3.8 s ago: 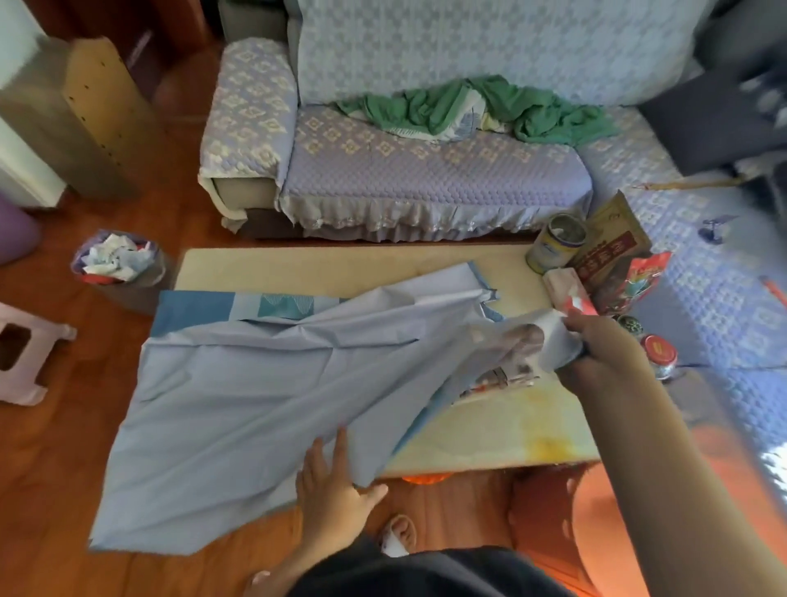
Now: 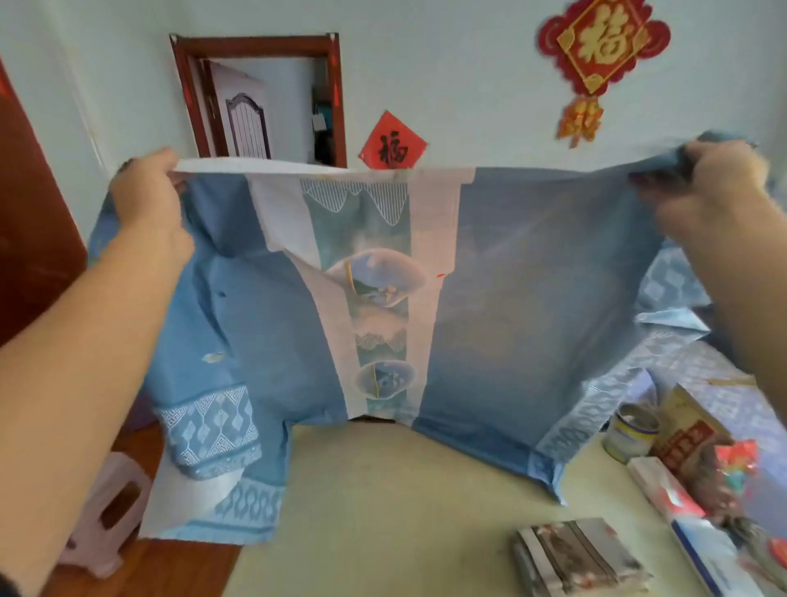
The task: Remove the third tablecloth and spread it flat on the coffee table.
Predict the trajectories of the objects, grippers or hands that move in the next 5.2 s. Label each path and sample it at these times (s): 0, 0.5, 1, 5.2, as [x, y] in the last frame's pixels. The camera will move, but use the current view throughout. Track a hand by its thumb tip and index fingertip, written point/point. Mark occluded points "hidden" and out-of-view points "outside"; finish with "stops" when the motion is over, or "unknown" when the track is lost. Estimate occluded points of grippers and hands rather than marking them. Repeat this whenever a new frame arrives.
blue patterned tablecloth with white underside: [393, 314] [411, 459] outside outside

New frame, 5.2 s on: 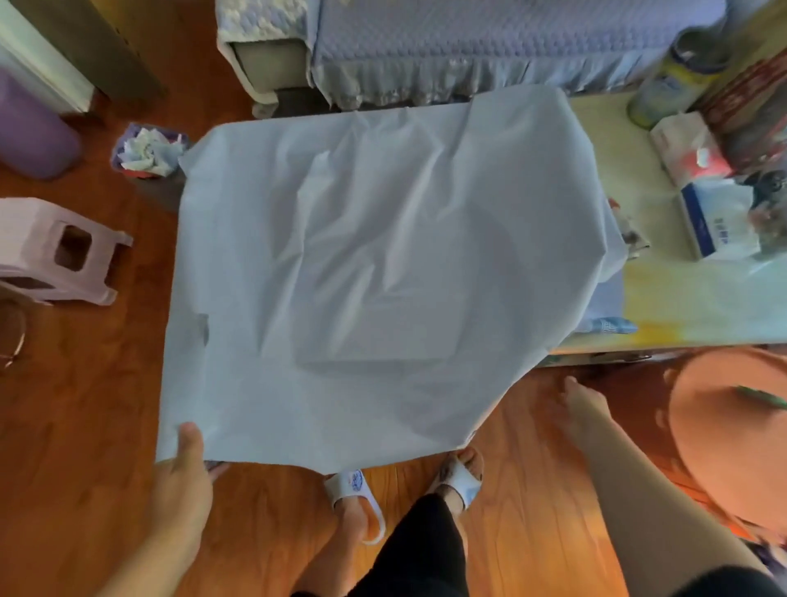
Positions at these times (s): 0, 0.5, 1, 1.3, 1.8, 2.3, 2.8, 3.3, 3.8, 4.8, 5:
blue patterned tablecloth with white underside: [381, 283] [405, 269] [466, 307] [448, 305] [366, 213] [320, 239] [316, 241] [333, 246] [273, 270] [366, 305] [261, 331]
left hand: [188, 422]/[213, 431] [167, 418]/[196, 421] [146, 413]/[127, 474] [139, 375]/[116, 417] [335, 380]/[350, 295] [325, 436]/[347, 402] [349, 353]/[329, 355] [284, 382]/[297, 380] outside [195, 307]/[211, 300] [205, 275]/[245, 259]

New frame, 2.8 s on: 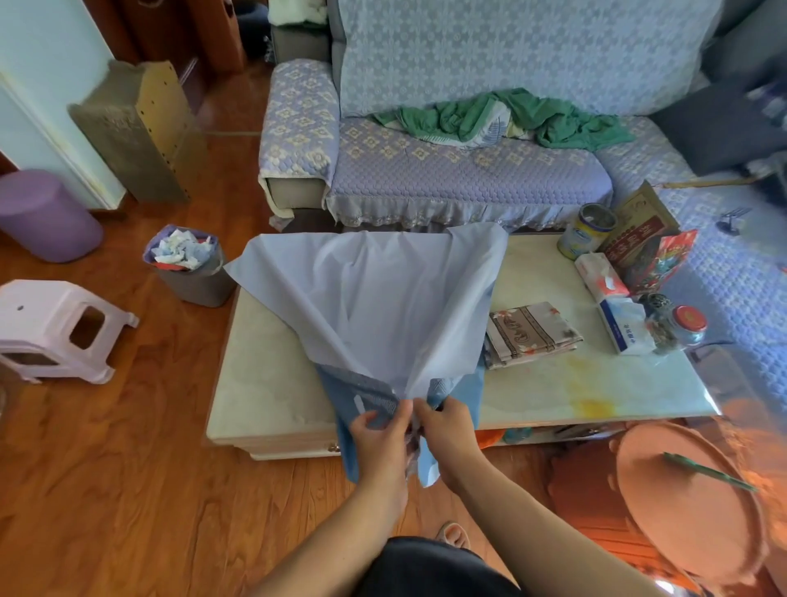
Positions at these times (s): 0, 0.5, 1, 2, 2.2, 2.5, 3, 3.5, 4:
blue patterned tablecloth with white underside: [387, 332] [400, 336] [430, 347] [466, 361] [426, 370] [393, 322] [397, 316] [386, 334] [396, 324]
left hand: [411, 402]/[391, 406] [367, 422]/[376, 420] [259, 241]/[270, 222] [386, 362]/[398, 359] [393, 348]/[409, 342] [415, 359]/[419, 362] [420, 388]/[420, 379] [392, 391]/[409, 386] [396, 368]/[397, 387]
right hand: [416, 406]/[413, 412] [498, 386]/[504, 383] [614, 224]/[617, 226] [689, 267]/[659, 296] [439, 314]/[455, 338] [416, 383]/[409, 377] [413, 370]/[405, 362] [398, 399]/[389, 369] [366, 425]/[363, 387]

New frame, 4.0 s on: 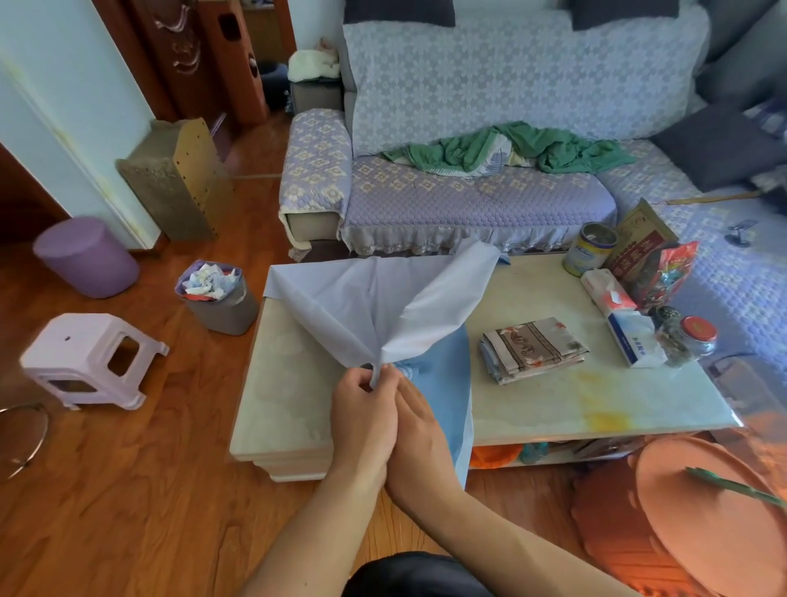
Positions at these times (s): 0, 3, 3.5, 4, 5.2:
blue patterned tablecloth with white underside: [393, 326] [109, 95] outside outside outside
right hand: [369, 415]/[366, 381] outside outside outside unknown

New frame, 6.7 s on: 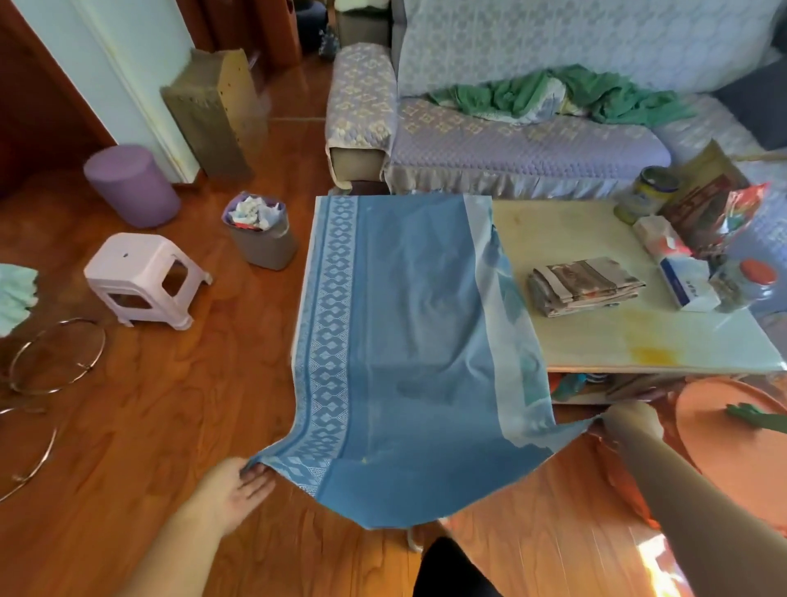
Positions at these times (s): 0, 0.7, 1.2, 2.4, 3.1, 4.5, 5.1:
blue patterned tablecloth with white underside: [412, 357] [411, 277] [404, 270] [393, 271] [389, 235] [391, 241] [392, 243]
left hand: [253, 469]/[261, 466] [341, 326]/[334, 315] [324, 301]/[321, 298] [304, 255]/[305, 259] [337, 174]/[338, 179] [322, 180]/[337, 177] [324, 177]/[324, 177]
right hand: [586, 425]/[594, 430] [492, 317]/[505, 305] [457, 294]/[463, 297] [368, 278]/[378, 274] [354, 235]/[363, 235] [315, 245]/[314, 252] [318, 259]/[314, 264]

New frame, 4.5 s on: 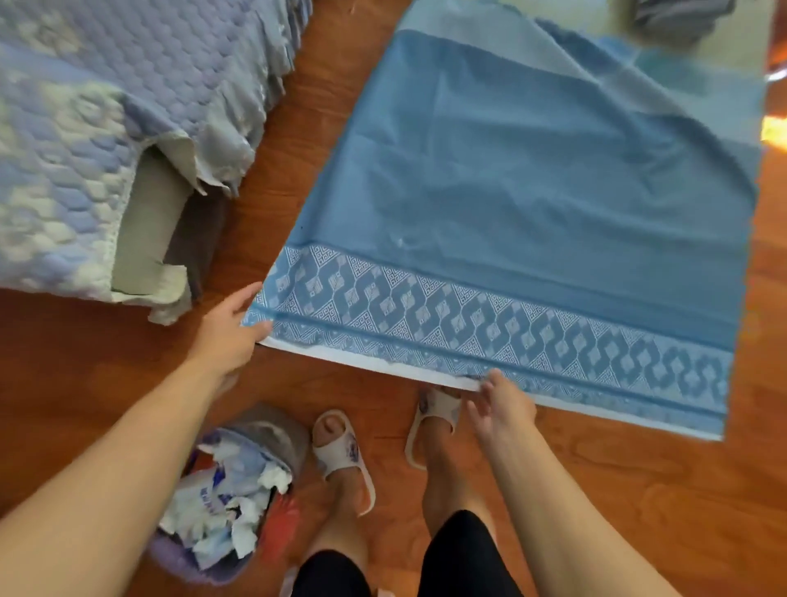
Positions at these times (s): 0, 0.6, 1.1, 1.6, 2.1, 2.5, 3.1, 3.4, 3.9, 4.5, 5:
blue patterned tablecloth with white underside: [523, 215] [532, 214] [524, 212] [529, 214] [656, 176] [667, 133] [512, 152] [500, 196] [486, 195] [497, 195] [494, 193]
left hand: [270, 331]/[262, 288] [253, 322]/[257, 322] [254, 330]/[257, 328] [258, 346]/[266, 325] [576, 117]/[598, 78] outside/[463, 4] outside [358, 23]/[359, 39] outside/[375, 15] [351, 15]/outside [360, 14]/outside
right hand: [484, 373]/[486, 379] [529, 372]/[517, 381] [525, 385]/[520, 390] [534, 395]/[522, 399] [596, 209]/[619, 124] outside [338, 393]/[347, 383] [281, 374]/[327, 366] [320, 366]/[327, 360] [313, 314]/[316, 322] [307, 319]/[314, 333]

